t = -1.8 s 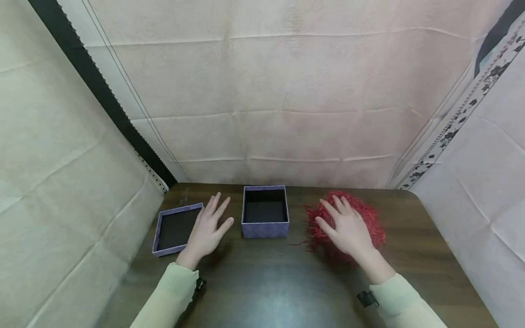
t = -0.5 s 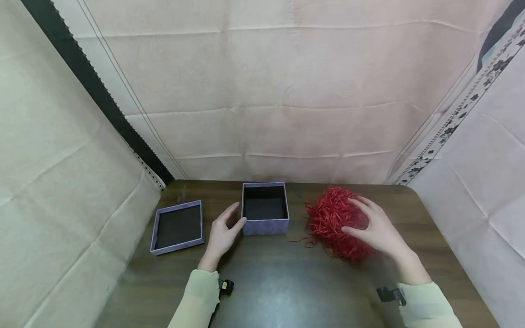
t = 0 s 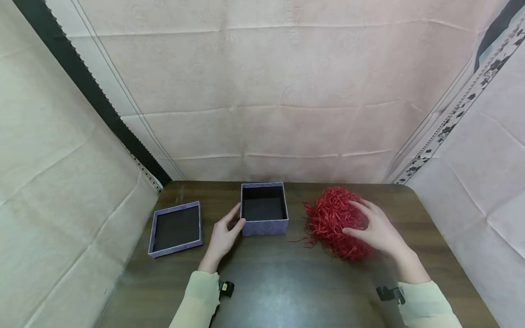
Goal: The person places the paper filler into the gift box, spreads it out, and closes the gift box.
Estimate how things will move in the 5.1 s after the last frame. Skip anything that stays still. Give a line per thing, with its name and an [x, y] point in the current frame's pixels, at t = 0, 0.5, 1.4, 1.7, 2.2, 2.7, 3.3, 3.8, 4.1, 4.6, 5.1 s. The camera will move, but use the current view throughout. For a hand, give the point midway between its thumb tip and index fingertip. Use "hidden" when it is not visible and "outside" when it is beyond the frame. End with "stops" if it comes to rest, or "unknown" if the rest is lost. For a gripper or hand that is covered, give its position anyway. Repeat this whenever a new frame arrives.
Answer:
red shredded paper bunch: [336, 220] [336, 220] [336, 220] [338, 221] [337, 221] [337, 220] [341, 216] [343, 210] [344, 203] [337, 192] [329, 183]
right hand: [345, 215] [342, 221] [344, 227] [344, 227] [345, 227] [346, 225] [356, 213] [360, 203] [362, 198] [353, 192] [348, 185]

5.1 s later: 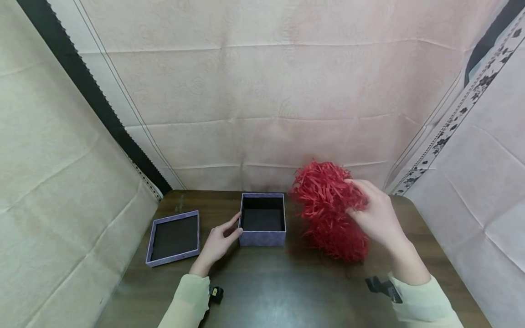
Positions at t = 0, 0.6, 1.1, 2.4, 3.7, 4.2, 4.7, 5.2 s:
red shredded paper bunch: [324, 191] [306, 181] [281, 172] [265, 204] [257, 216] [261, 214] stops
right hand: [344, 194] [323, 179] [300, 168] [274, 198] [256, 221] [262, 213] [277, 211] [278, 215]

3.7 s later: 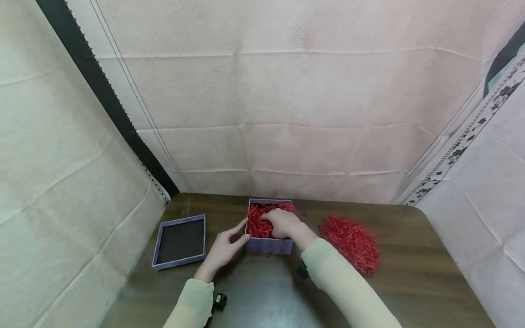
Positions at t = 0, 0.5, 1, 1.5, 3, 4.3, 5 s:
right hand: [263, 226] [270, 219] [285, 217] [286, 222] [277, 220] [261, 249] [253, 244]

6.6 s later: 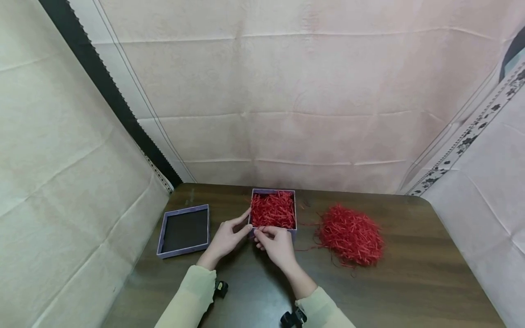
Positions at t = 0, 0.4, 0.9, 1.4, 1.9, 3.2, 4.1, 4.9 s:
red shredded paper bunch: [350, 234] [350, 234] [350, 234] [350, 234] [350, 234] [346, 236] [347, 237] [350, 220]
right hand: [253, 232] [256, 223] [263, 208] [268, 203] [310, 206] [340, 237] [346, 231] [348, 213]

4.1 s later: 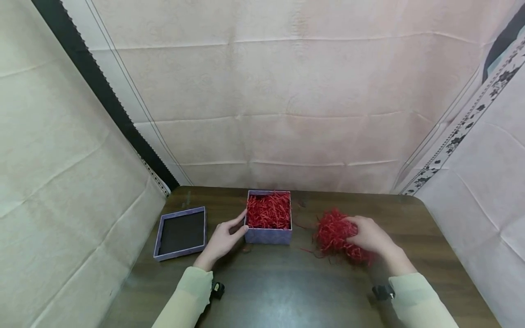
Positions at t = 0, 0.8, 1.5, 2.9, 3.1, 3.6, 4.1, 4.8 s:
red shredded paper bunch: [340, 235] [342, 217] [281, 203] [264, 213] stops
right hand: [340, 231] [342, 212] [284, 199] [265, 214] [266, 215] [264, 215] [266, 210] [269, 214]

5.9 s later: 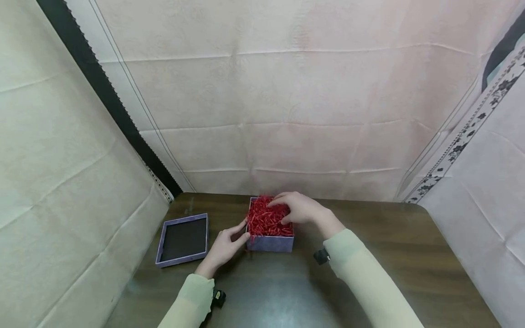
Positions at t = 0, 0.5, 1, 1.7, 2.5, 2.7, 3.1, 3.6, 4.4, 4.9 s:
right hand: [273, 214] [293, 204] [303, 214] [302, 214] [302, 215] [305, 213] [305, 203] [281, 194] [263, 217] [248, 235]

